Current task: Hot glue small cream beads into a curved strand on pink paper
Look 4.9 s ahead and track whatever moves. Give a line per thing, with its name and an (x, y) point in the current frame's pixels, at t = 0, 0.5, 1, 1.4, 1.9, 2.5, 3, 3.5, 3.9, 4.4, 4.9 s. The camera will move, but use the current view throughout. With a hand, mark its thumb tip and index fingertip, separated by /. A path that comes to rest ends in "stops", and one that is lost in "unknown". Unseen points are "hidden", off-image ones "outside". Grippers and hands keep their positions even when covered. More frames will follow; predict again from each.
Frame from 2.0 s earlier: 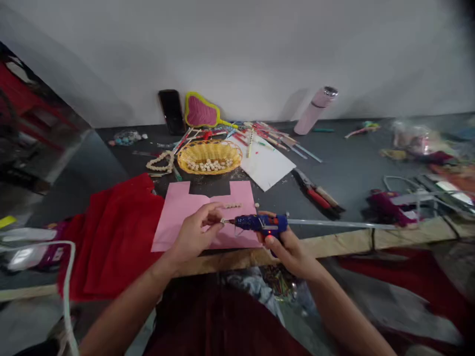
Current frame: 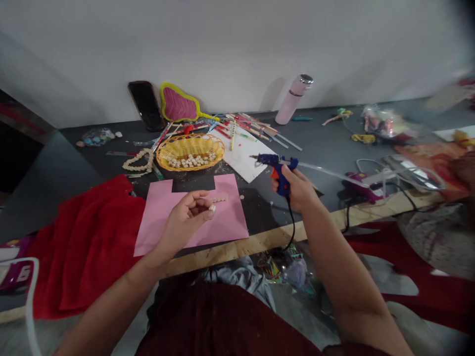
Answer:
small cream bead: (213, 208) (221, 193) (246, 202) (243, 203) (235, 200) (230, 198) stops
left hand: (214, 210)/(208, 194) (225, 197)/(214, 182) (240, 207)/(235, 191) (239, 209)/(235, 189) (212, 201)/(227, 198) (216, 202)/(225, 197) stops
right hand: (279, 162)/(278, 170) (276, 159)/(282, 167) (239, 211)/(241, 206) (242, 206)/(241, 206) (237, 204)/(235, 205) (234, 202)/(235, 204) stops

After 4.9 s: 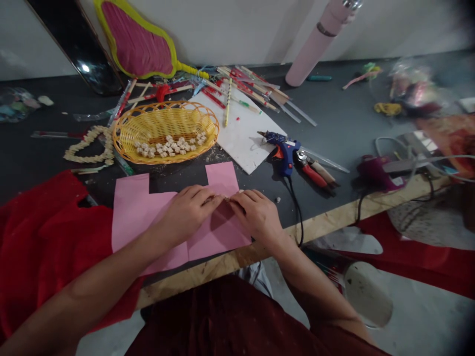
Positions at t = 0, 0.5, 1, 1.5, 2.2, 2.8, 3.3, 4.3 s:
small cream bead: (241, 192) (241, 192) (241, 192) (241, 192) (241, 192) (240, 191) (231, 203) (230, 204)
left hand: (210, 204)/(222, 196) (212, 203)/(222, 198) (211, 202)/(221, 197) (211, 203)/(221, 197) (209, 204)/(222, 198) (189, 202)/(208, 192) (199, 254)/(209, 243) (196, 253)/(208, 244)
right hand: (231, 200)/(230, 203) (230, 199)/(229, 203) (229, 199)/(229, 202) (230, 199)/(229, 203) (257, 202)/(252, 201) (244, 191)/(240, 190) (233, 207)/(233, 206) (231, 206)/(231, 205)

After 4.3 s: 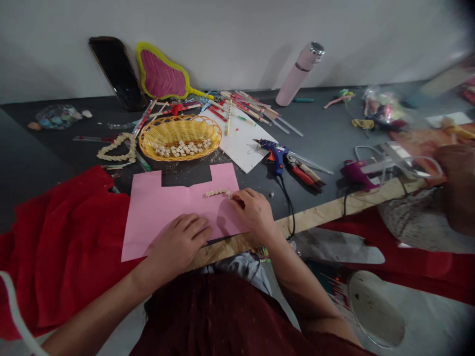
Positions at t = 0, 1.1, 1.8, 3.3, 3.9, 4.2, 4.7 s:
small cream bead: (231, 196) (243, 172) (224, 170) stops
small cream bead: hidden hidden hidden (237, 196) (230, 194) (230, 195) (240, 172)
left hand: (201, 238)/(212, 231) (190, 237)/(204, 232) (182, 243)/(193, 237) (209, 198)/(223, 195) (210, 203)/(219, 190) (210, 201)/(217, 190) (205, 199)/(218, 189)
right hand: (232, 199)/(232, 199) (246, 172)/(245, 175) (232, 163)/(230, 165) (239, 200)/(233, 198) (233, 199)/(231, 198) (235, 199)/(230, 198) (242, 174)/(235, 171)

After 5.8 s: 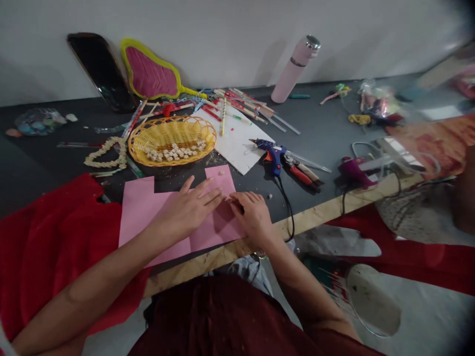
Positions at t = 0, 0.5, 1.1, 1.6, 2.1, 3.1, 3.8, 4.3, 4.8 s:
blue hot glue gun: (273, 152) (273, 152) (273, 152) (273, 152) (273, 152) (273, 150) (297, 152) (283, 205) (262, 221)
small cream bead: (228, 199) (228, 199) (227, 199) (228, 199) (229, 199) (236, 240) (227, 232) (209, 227) (212, 225)
left hand: (206, 205)/(224, 199) (208, 207)/(224, 199) (208, 207)/(226, 200) (200, 202)/(216, 195) (197, 220)/(209, 208) (241, 246)/(231, 237) (231, 234)/(226, 224) (212, 230)/(208, 225) (215, 228)/(208, 222)
right hand: (232, 201)/(228, 198) (231, 202)/(230, 200) (231, 199)/(228, 201) (235, 202)/(227, 201) (234, 201)/(229, 202) (269, 159)/(275, 159) (292, 169)/(288, 159) (286, 221)/(272, 218) (267, 234)/(255, 222)

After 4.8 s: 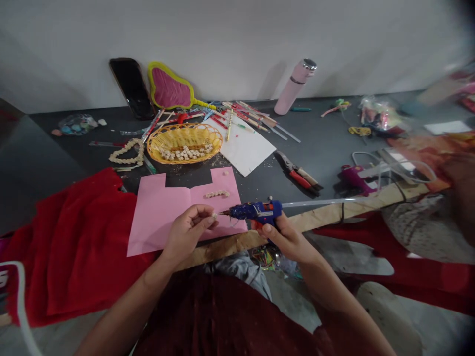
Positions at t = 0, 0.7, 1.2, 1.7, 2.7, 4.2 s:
blue hot glue gun: (260, 213) (260, 214) (271, 191) (262, 160) stops
small cream bead: (215, 215) (217, 215) (219, 216) (221, 216) (234, 205) (230, 198)
left hand: (217, 216)/(211, 213) (218, 218)/(215, 216) (221, 218)/(215, 217) (226, 217)/(217, 217) (223, 214)/(223, 212) (210, 204)/(225, 196)
right hand: (264, 225)/(254, 215) (263, 227)/(254, 220) (270, 197)/(265, 196) (267, 162)/(269, 167) (237, 207)/(234, 207) (236, 202)/(232, 200)

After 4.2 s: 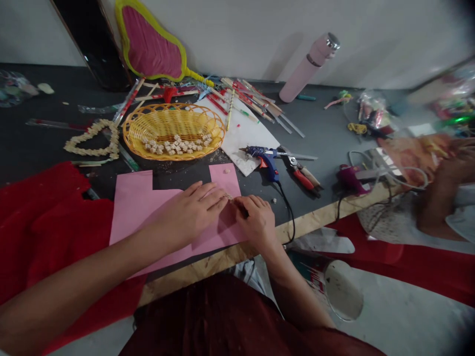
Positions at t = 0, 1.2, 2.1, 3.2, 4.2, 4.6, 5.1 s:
left hand: (210, 210)/(227, 200) (215, 207)/(229, 201) (214, 208)/(227, 201) (216, 207)/(227, 198) (142, 244)/(158, 226) (109, 274)/(112, 264) (113, 275)/(120, 281)
right hand: (238, 205)/(233, 202) (235, 202)/(233, 203) (234, 204)/(233, 204) (235, 204)/(233, 202) (273, 212)/(268, 220) (270, 209)/(272, 223) (272, 219)/(269, 227)

